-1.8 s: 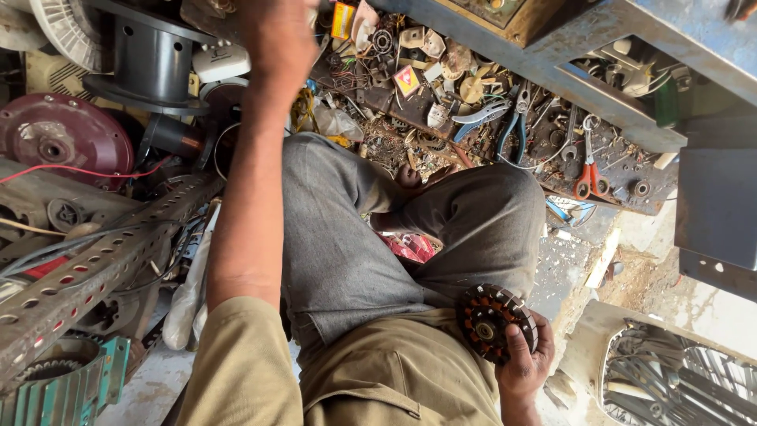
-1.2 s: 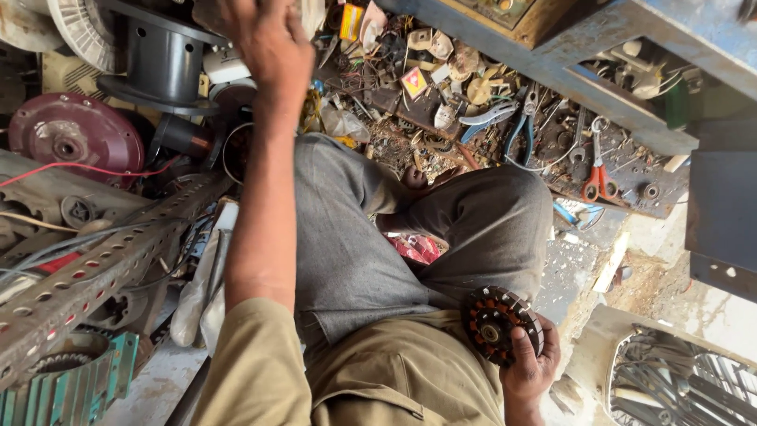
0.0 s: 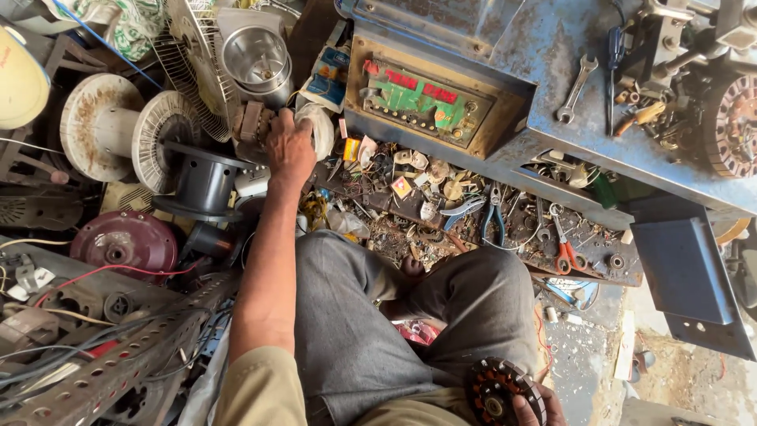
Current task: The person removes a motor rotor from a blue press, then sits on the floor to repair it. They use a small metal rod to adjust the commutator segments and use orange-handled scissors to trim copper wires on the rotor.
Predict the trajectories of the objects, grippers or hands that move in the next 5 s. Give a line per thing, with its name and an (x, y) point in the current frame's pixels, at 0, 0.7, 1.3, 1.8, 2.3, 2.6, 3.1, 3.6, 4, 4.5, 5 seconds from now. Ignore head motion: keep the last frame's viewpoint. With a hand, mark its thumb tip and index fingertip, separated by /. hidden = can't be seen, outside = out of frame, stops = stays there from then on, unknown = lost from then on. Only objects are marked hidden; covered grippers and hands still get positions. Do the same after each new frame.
round copper-wound motor rotor: (502, 395) (507, 402) (508, 402) (510, 402) (501, 392) (501, 388) (499, 390) (498, 390) (496, 384) stops
left hand: (307, 131)/(308, 117) (310, 145)/(300, 132) (308, 141)/(308, 136) (303, 157)/(309, 144) (309, 132)/(304, 129) (299, 123)/(299, 124) (305, 123)/(306, 127) (306, 116)/(305, 115) (300, 119)/(303, 124) (310, 122)/(308, 123) (306, 119)/(302, 122)
right hand: (518, 383)/(527, 377) (527, 401)/(531, 390) (528, 402)/(532, 391) (531, 403)/(535, 392) (516, 379)/(523, 370) (517, 375)/(525, 369) (515, 381)/(524, 375) (513, 384)/(519, 375) (510, 374)/(520, 367) (508, 366)/(522, 362) (511, 362)/(527, 361)

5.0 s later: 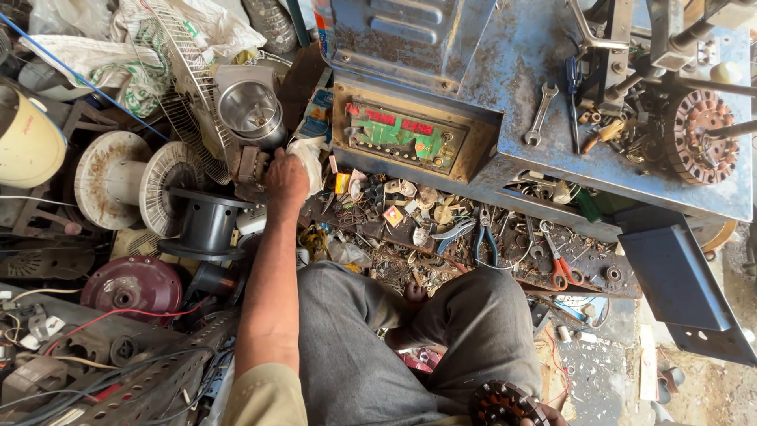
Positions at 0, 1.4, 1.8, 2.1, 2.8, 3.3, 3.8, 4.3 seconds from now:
round copper-wound motor rotor: (506, 407) (507, 423) (503, 425) (499, 422) (393, 421) outside stops
small whitish plastic bag: (307, 163) (301, 186) stops
small white insulation paper strip: hidden (429, 155) (473, 127) (506, 107) (435, 346) (404, 362) hidden hidden
left hand: (300, 158)/(297, 161) (428, 155)/(419, 159) (523, 82)/(508, 90) (506, 109)/(498, 112) (435, 350)/(436, 345) (408, 365)/(412, 353) (402, 389)/(401, 380) (412, 377)/(410, 374)
right hand: (520, 386)/(538, 384) (522, 418)/(527, 403) (519, 425)/(523, 411) (508, 419)/(516, 407) (391, 419)/(386, 392) (468, 339)/(467, 332) (558, 260)/(554, 255) (553, 256)/(565, 241)

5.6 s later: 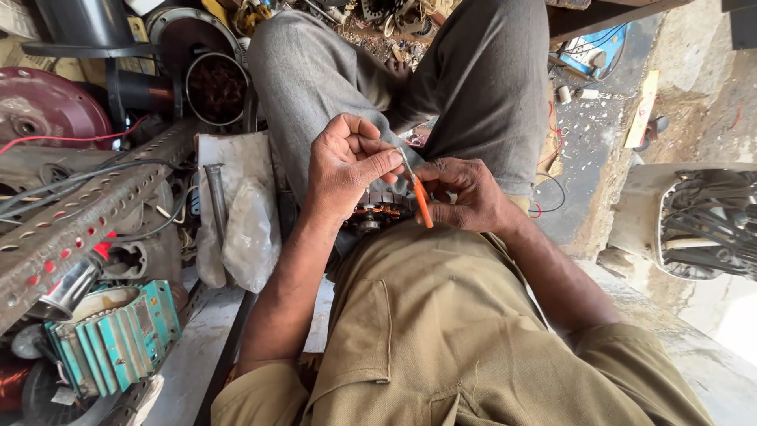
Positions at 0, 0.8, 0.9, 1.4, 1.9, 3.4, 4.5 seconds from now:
orange-handled scissors: (419, 192) (422, 189) (423, 194) (432, 184) (418, 191) (423, 189) (497, 200)
small white insulation paper strip: (399, 154) (401, 157) (402, 159) (398, 149) (395, 140) (409, 159) (405, 140)
left hand: (394, 153)/(377, 134) (396, 157)/(379, 138) (395, 156)/(379, 136) (405, 174)/(391, 150) (392, 145)/(386, 135) (403, 155)/(382, 134) (400, 152)/(403, 127)
right hand: (418, 215)/(407, 176) (419, 212)/(410, 177) (421, 219)/(411, 179) (430, 206)/(420, 168) (416, 216)/(412, 172) (419, 211)/(411, 174) (507, 204)/(503, 198)

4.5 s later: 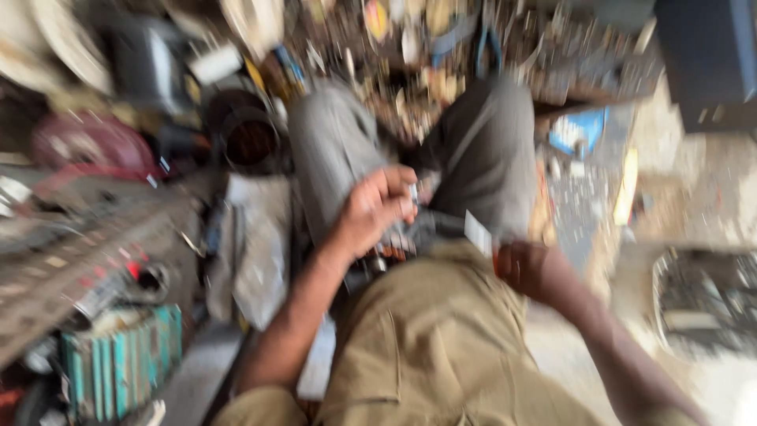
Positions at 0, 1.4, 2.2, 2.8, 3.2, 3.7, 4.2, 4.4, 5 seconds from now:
round copper-wound motor rotor: (390, 251) (390, 251) (390, 251) (390, 236) stops
small white insulation paper strip: (413, 192) (425, 199) (397, 205) (372, 211) (385, 232) (389, 245) (382, 242) (382, 238) (389, 241)
left hand: (408, 201)/(412, 181) (423, 198)/(416, 179) (413, 178)/(407, 160) (369, 212)/(367, 207) (377, 236)/(380, 228) (380, 246)/(383, 241) (374, 242)/(376, 237) (377, 244)/(380, 236) (379, 247)/(385, 241)
right hand: (503, 257)/(499, 251) (435, 199)/(430, 194) (425, 193)/(420, 177) (395, 244)/(396, 223) (400, 241)/(391, 226) (398, 245)/(390, 232) (391, 249)/(389, 236) stops

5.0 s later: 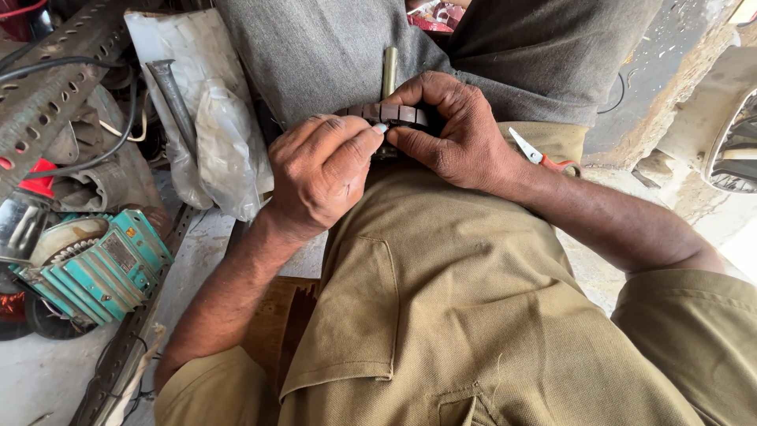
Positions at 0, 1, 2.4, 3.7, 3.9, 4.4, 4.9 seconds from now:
round copper-wound motor rotor: (389, 123) (386, 122) (383, 105) (383, 127) (381, 130) (379, 125) (377, 93)
left hand: (366, 137)/(374, 129) (377, 143)/(354, 102) (348, 121)/(367, 94) (462, 81)/(449, 6) (454, 92)/(443, 35) (434, 36)/outside outside
right hand: (392, 138)/(389, 114) (400, 143)/(394, 114) (399, 86)/(384, 65) unknown

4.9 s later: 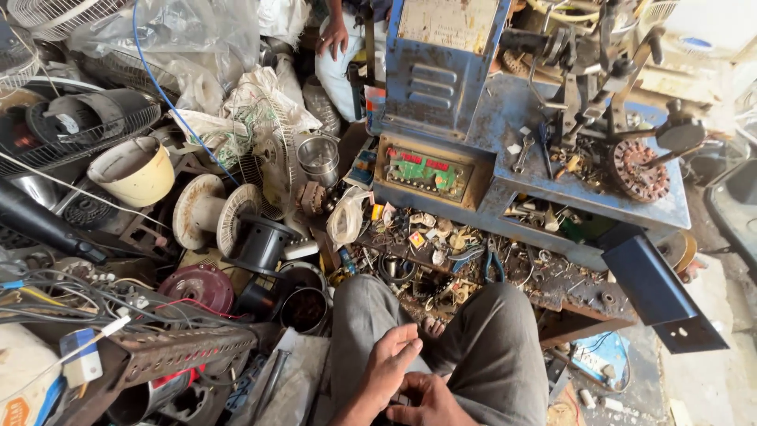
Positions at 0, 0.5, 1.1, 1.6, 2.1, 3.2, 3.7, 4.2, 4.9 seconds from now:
round copper-wound motor rotor: (400, 405) (396, 412) (406, 411) (398, 414) (398, 415) (396, 423) (396, 424) (394, 418) (395, 417)
left hand: (418, 340)/(415, 328) (413, 346)/(412, 341) (403, 386)/(405, 379) (404, 395)/(402, 380) (396, 410)/(390, 400) (349, 218)/(348, 218) (350, 218)/(354, 220) (351, 228)/(352, 225) (353, 222)/(351, 222)
right hand: (392, 410)/(391, 398) (399, 398)/(400, 389) (415, 396)/(418, 392) (413, 406)/(408, 396) (404, 413)/(409, 404) (408, 417)/(409, 414) stops

